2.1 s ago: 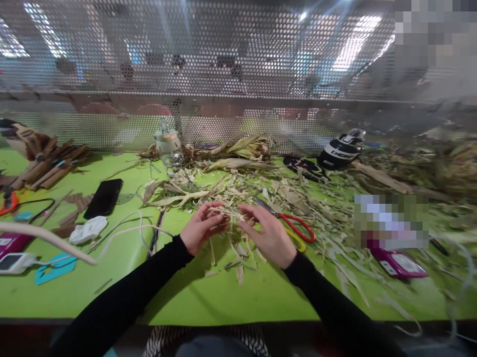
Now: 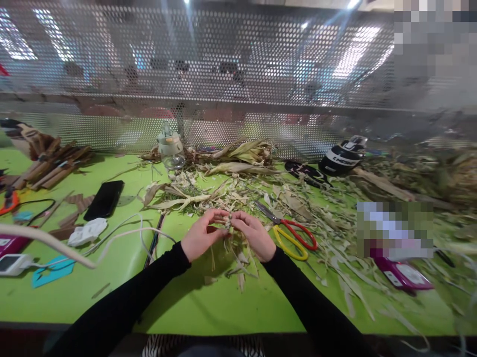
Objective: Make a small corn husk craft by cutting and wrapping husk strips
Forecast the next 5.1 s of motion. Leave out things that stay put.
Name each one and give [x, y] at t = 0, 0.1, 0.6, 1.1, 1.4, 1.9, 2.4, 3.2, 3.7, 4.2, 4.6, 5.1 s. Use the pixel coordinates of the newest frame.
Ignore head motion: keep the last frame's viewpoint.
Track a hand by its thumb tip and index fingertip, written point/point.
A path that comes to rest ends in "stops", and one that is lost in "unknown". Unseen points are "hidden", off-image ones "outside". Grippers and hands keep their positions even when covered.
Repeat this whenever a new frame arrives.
red and yellow scissors: [288, 231] [288, 231] [288, 231] [288, 231] [288, 231] [288, 231] [288, 231] [281, 232] [284, 230] [271, 238] [254, 248] [249, 252]
small wrapped husk craft: [227, 219] [227, 222] [225, 222] [227, 225] [229, 228] [228, 233] [225, 227] [218, 220] [225, 227] [219, 218] [220, 216] [215, 212]
left hand: [231, 230]/[229, 217] [232, 233]/[232, 221] [228, 231]/[225, 219] [225, 223]/[225, 223] [229, 229]/[229, 228] [225, 233]/[225, 232] [221, 234]/[223, 230] [226, 225]/[218, 219] [230, 229]/[224, 223] [225, 218]/[218, 215] [225, 218]/[218, 214] [220, 213]/[213, 211]
right hand: [232, 218]/[231, 223] [232, 220]/[232, 223] [232, 221]/[232, 218] [231, 225]/[231, 228] [234, 226]/[233, 230] [231, 231]/[232, 233] [230, 234]/[230, 236] [276, 228]/[274, 227] [292, 240]/[292, 233] unknown

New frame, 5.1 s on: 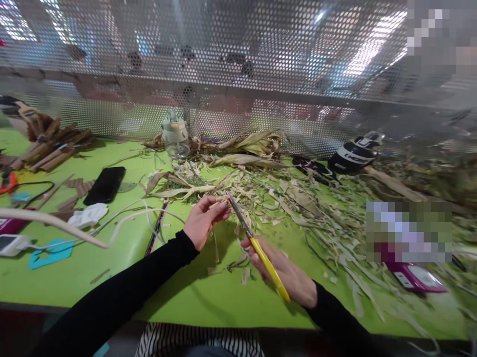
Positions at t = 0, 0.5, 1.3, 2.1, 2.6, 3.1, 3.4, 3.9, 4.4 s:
red and yellow scissors: [256, 245] [256, 244] [258, 249] [277, 268] [265, 270] [263, 267] [264, 266] [279, 262] [271, 255]
right hand: [247, 250]/[244, 248] [246, 249]/[248, 256] [250, 254]/[249, 263] [289, 280]/[257, 272] [276, 283]/[242, 280] [271, 276]/[242, 277] [272, 277]/[243, 276] [285, 275]/[257, 273] [261, 258]/[256, 256]

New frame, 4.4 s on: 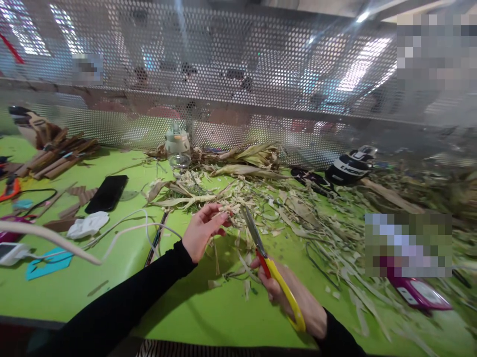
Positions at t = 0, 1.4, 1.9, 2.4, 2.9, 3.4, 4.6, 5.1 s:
red and yellow scissors: [271, 268] [251, 219] [251, 219] [268, 248] [277, 241] [269, 253] hidden [257, 274]
small wrapped husk craft: [224, 212] [232, 231] [232, 220] [223, 214] [222, 213] stops
left hand: [227, 213]/[222, 210] [242, 240]/[235, 230] [234, 227]/[234, 218] [227, 214]/[221, 211] stops
right hand: [261, 271]/[256, 268] [244, 236]/[242, 240] [246, 226]/[245, 234] [268, 253]/[273, 246] [279, 254]/[276, 248] [271, 260]/[256, 257] unknown

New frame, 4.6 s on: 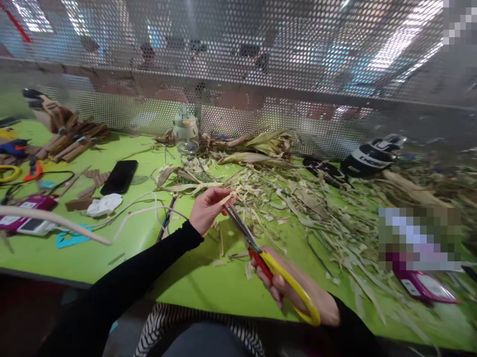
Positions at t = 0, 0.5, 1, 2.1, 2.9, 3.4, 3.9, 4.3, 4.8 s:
red and yellow scissors: hidden [262, 258] [284, 246] [311, 226] stops
small wrapped husk craft: [226, 198] [227, 199] [229, 196] [241, 207] [238, 211] [240, 207] [230, 198] [237, 222] [243, 231]
left hand: [236, 199]/[231, 195] [236, 202]/[231, 197] [234, 199]/[231, 193] [240, 206]/[237, 212] [244, 215]/[239, 210] [238, 202]/[237, 200] [232, 195]/[231, 192] [245, 232]/[243, 231] [253, 251]/[242, 246]

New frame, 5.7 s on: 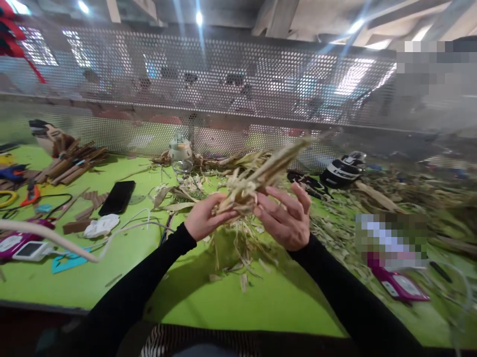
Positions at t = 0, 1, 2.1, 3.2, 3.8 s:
whole corn husk bundle: [257, 180] [249, 196] [254, 189] [223, 189] [235, 187]
single corn husk leaf: hidden hidden hidden [243, 186] [267, 193]
left hand: [232, 210]/[227, 194] [222, 198]/[228, 203] [235, 219]/[229, 197] [221, 199]/[216, 193] [240, 217]/[226, 198]
right hand: [255, 205]/[249, 204] [253, 206]/[244, 211] [242, 208]/[236, 208] [233, 212]/[233, 198] [249, 200]/[241, 191]

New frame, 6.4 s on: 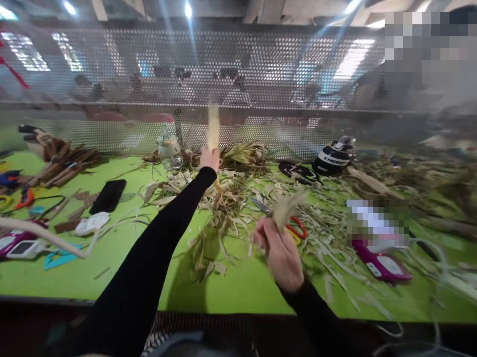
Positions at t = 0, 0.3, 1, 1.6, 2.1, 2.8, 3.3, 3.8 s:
whole corn husk bundle: [213, 134] [227, 136] [216, 150] stops
single corn husk leaf: [284, 211] [268, 206] [239, 203] [217, 187] [217, 197] [216, 197] [219, 204] [265, 196]
left hand: [220, 150]/[215, 146] [219, 151]/[216, 132] [246, 211]/[239, 210] [218, 202]/[216, 199] [213, 206]/[208, 205] [208, 214]/[208, 215] [213, 214]/[209, 217] [190, 196]/[191, 196]
right hand: [263, 225]/[254, 240] [269, 199]/[255, 198] [243, 203]/[242, 202] [211, 208]/[216, 204] [218, 202]/[222, 206] [213, 210]/[216, 209] [211, 212]/[215, 214] [240, 200]/[242, 211]

